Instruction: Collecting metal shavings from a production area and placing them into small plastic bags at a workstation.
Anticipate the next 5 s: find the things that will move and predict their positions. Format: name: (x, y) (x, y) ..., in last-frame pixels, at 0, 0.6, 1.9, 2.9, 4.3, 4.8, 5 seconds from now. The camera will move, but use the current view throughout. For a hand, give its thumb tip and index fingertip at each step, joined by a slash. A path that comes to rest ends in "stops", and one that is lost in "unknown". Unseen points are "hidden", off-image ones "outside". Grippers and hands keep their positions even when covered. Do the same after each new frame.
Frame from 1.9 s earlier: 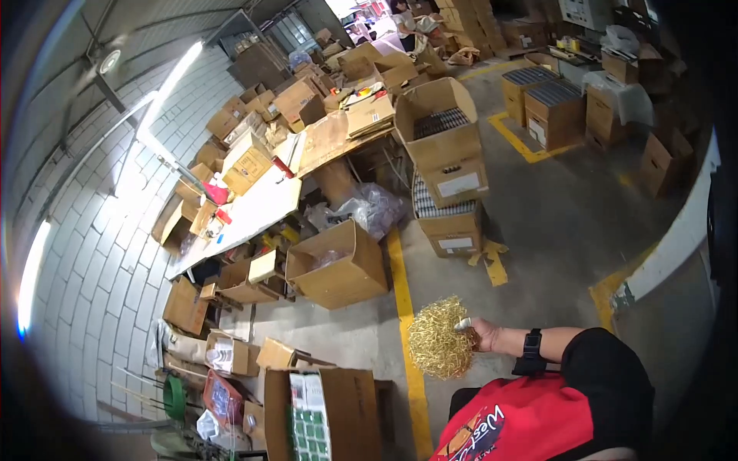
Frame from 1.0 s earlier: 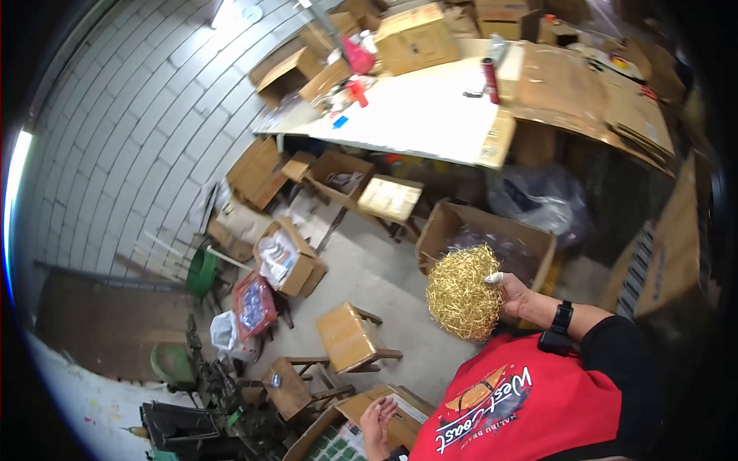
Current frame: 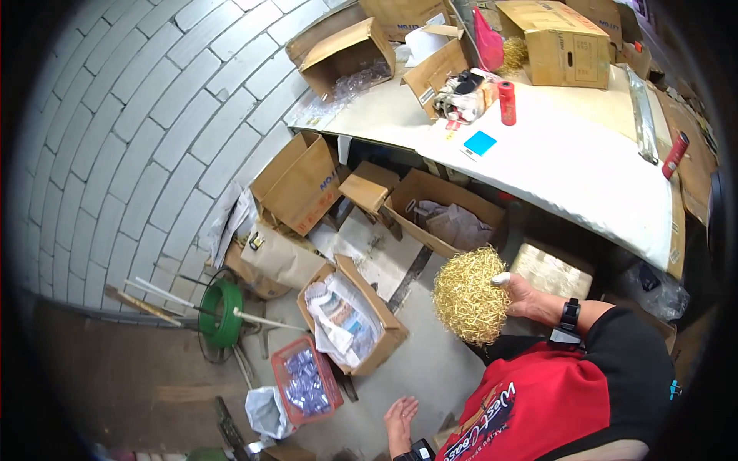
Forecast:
tangled clump of gold metal pins: (472, 295) (358, 149) (403, 113) (403, 113) (403, 113) (406, 113) (409, 117)
stool with taped cardboard seat: (369, 186) (369, 186) (369, 186) (354, 203) hidden hidden hidden
left hand: (399, 405)/(404, 400) (341, 319)/(350, 319) (344, 189)/(351, 192) (339, 216)/(346, 220) (333, 148)/(336, 143) (353, 129)/(356, 121) (351, 126)/(353, 120)
right hand: (493, 281)/(476, 280) (371, 132)/(366, 134) (406, 140)/(414, 129) (415, 142)/(420, 131) (409, 145)/(417, 134) (409, 121)/(424, 131) (415, 126)/(423, 134)

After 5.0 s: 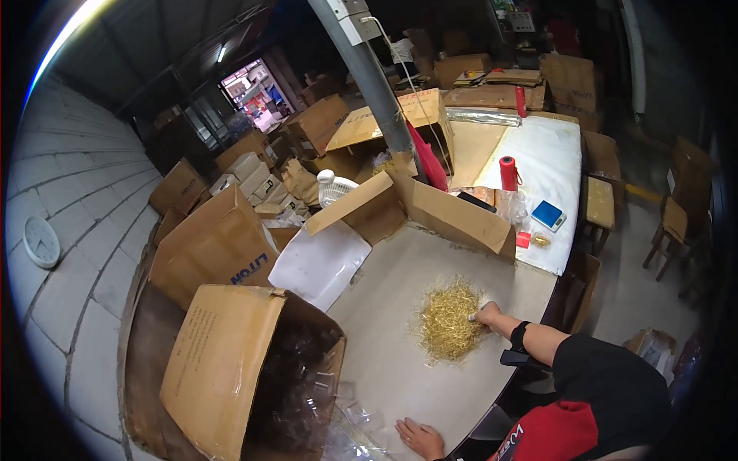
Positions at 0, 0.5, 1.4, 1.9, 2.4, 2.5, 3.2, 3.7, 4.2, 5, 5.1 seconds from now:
tangled clump of gold metal pins: (450, 322) (455, 326) (422, 314) (414, 319) (391, 327) (391, 321) (422, 264) (443, 262) (433, 277) (395, 362) (393, 360)
right hand: (469, 314)/(482, 308) (475, 314)/(472, 312) (439, 312)/(428, 314) (426, 316)/(419, 315) (400, 317)/(399, 315) (405, 305)/(405, 305) (435, 243)/(432, 234) (444, 246)/(443, 241) (445, 254)/(442, 250) (404, 347)/(400, 349) (408, 345)/(401, 349)

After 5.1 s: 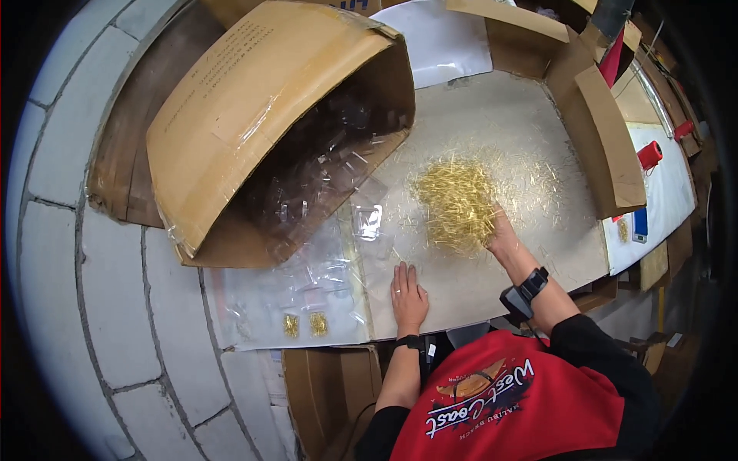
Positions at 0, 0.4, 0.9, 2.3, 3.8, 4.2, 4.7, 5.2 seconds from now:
tangled clump of gold metal pins: (457, 201) (483, 181) (525, 117) (470, 107) (539, 105) (558, 109) (558, 95) (539, 28)
right hand: (481, 198)/(468, 194) (509, 180)/(487, 170) (536, 125)/(525, 116) (484, 109)/(474, 105) (541, 120)/(540, 110) (556, 127)/(559, 129) (564, 112)/(566, 110) (559, 50)/(556, 42)

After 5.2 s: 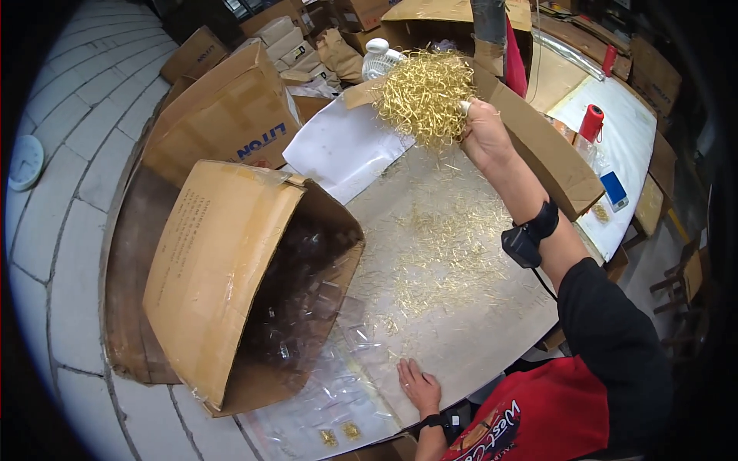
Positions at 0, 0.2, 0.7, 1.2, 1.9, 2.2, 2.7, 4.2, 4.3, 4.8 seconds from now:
tangled clump of gold metal pins: (426, 97) (408, 161) (407, 94) (455, 131) (457, 146) stops
left hand: (425, 375)/(411, 361) (424, 374)/(411, 360) (427, 374)/(413, 360) (431, 376)/(418, 361) (419, 380)/(410, 366) (419, 375)/(408, 359) (418, 375)/(407, 360) (425, 376)/(415, 362) (431, 377)/(421, 363) (407, 417)/(389, 410)
right hand: (455, 103)/(449, 97) (428, 160)/(426, 160) (426, 95)/(419, 91) (463, 130)/(462, 130) (479, 194)/(476, 188) (551, 272)/(547, 257) (538, 259)/(542, 239) (528, 298)/(538, 274) (540, 287)/(548, 267) (542, 299)/(543, 281)

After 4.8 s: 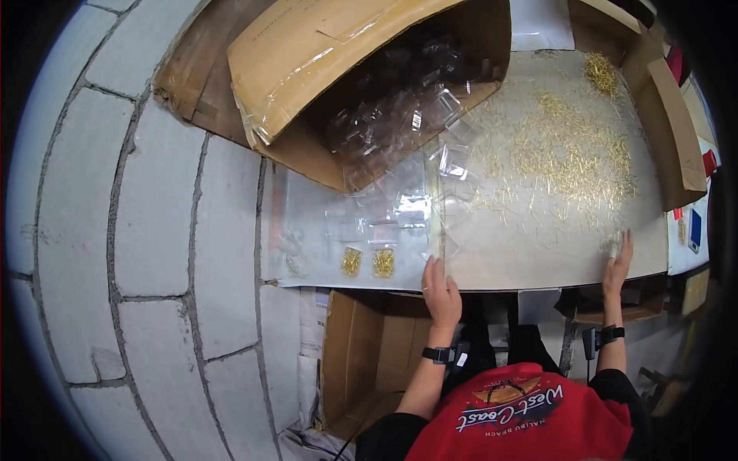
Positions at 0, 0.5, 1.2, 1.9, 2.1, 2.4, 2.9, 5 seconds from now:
small clear pack of gold pins: (384, 262) (384, 262) (387, 258) (493, 325) (501, 336) (522, 339) (539, 357) hidden
empty clear plastic pack: (454, 240) (448, 253) (470, 242) stops
left hand: (450, 278)/(437, 260) (433, 256)/(429, 260) (376, 270)/(381, 275) (465, 320)/(465, 324) (481, 330)/(482, 331) (506, 331)/(519, 322) (530, 340)/(539, 336) (448, 293)/(448, 288)
right hand: (616, 247)/(625, 231) (463, 248)/(466, 235) (498, 270)/(495, 259) (502, 308)/(499, 300) (513, 317)/(510, 310) (536, 323)/(534, 317) (555, 337)/(553, 338) (575, 266)/(574, 266)

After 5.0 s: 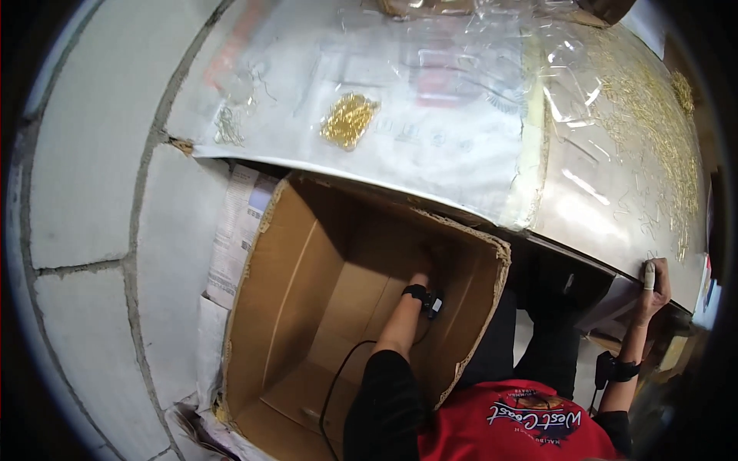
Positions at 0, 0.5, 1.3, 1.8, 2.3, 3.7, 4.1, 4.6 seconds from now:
small clear pack of gold pins: (348, 120) (348, 120) (338, 261) hidden hidden hidden hidden hidden
empty clear plastic pack: (586, 173) (586, 173) (586, 173) (586, 173) (586, 173) (530, 328) (549, 328) (548, 324)
left hand: (428, 259)/(428, 253) (284, 191)/(289, 185) (313, 259)/(314, 257) (383, 258)/(385, 252) (374, 257)/(373, 252) (524, 315)/(530, 303) (546, 307)/(553, 302) (547, 297)/(551, 297)
right hand: (650, 267)/(649, 267) (641, 258)/(643, 258) (648, 250)/(647, 248) (648, 258)/(648, 255) (642, 264)/(644, 262) (624, 202)/(633, 170) (633, 217)/(641, 188) (629, 281)/(643, 251)

